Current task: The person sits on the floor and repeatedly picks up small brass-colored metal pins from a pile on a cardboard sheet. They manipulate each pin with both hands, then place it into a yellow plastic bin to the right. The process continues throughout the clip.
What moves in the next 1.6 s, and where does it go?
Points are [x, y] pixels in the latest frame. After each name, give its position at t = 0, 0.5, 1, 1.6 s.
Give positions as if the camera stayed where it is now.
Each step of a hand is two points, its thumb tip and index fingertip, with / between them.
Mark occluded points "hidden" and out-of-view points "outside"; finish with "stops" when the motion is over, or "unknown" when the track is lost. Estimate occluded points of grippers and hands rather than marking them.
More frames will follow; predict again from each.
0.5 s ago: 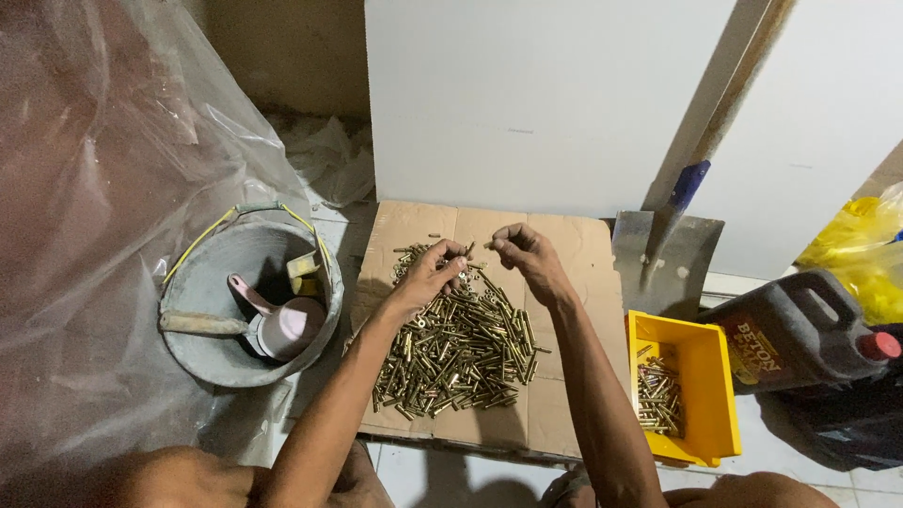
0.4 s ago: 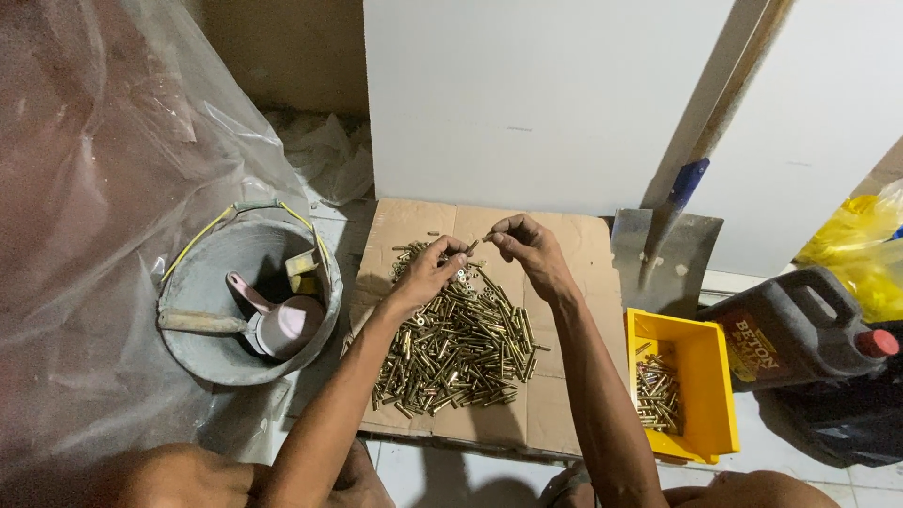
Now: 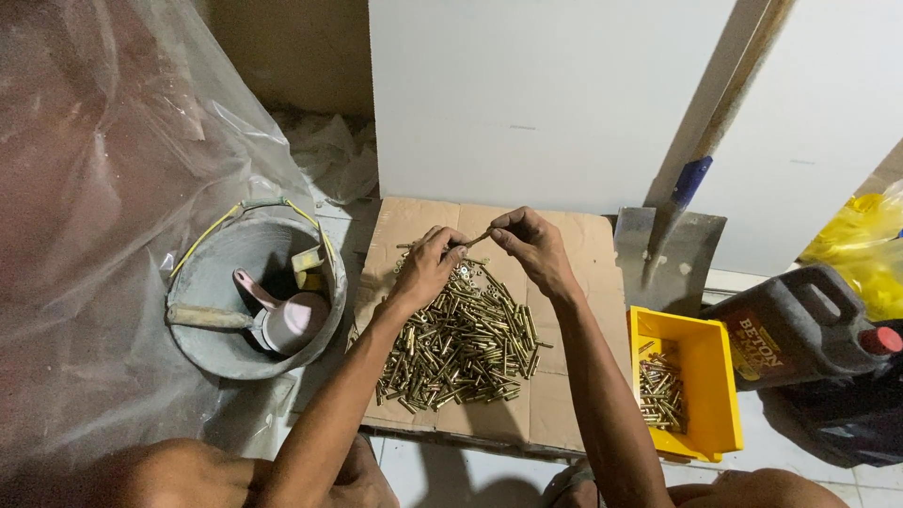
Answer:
brass sleeve: [484, 236] [477, 243] [469, 243] [457, 243]
right hand: [489, 232]/[493, 224] [480, 242]/[486, 236] [501, 285]/[496, 281] [504, 292]/[504, 286]

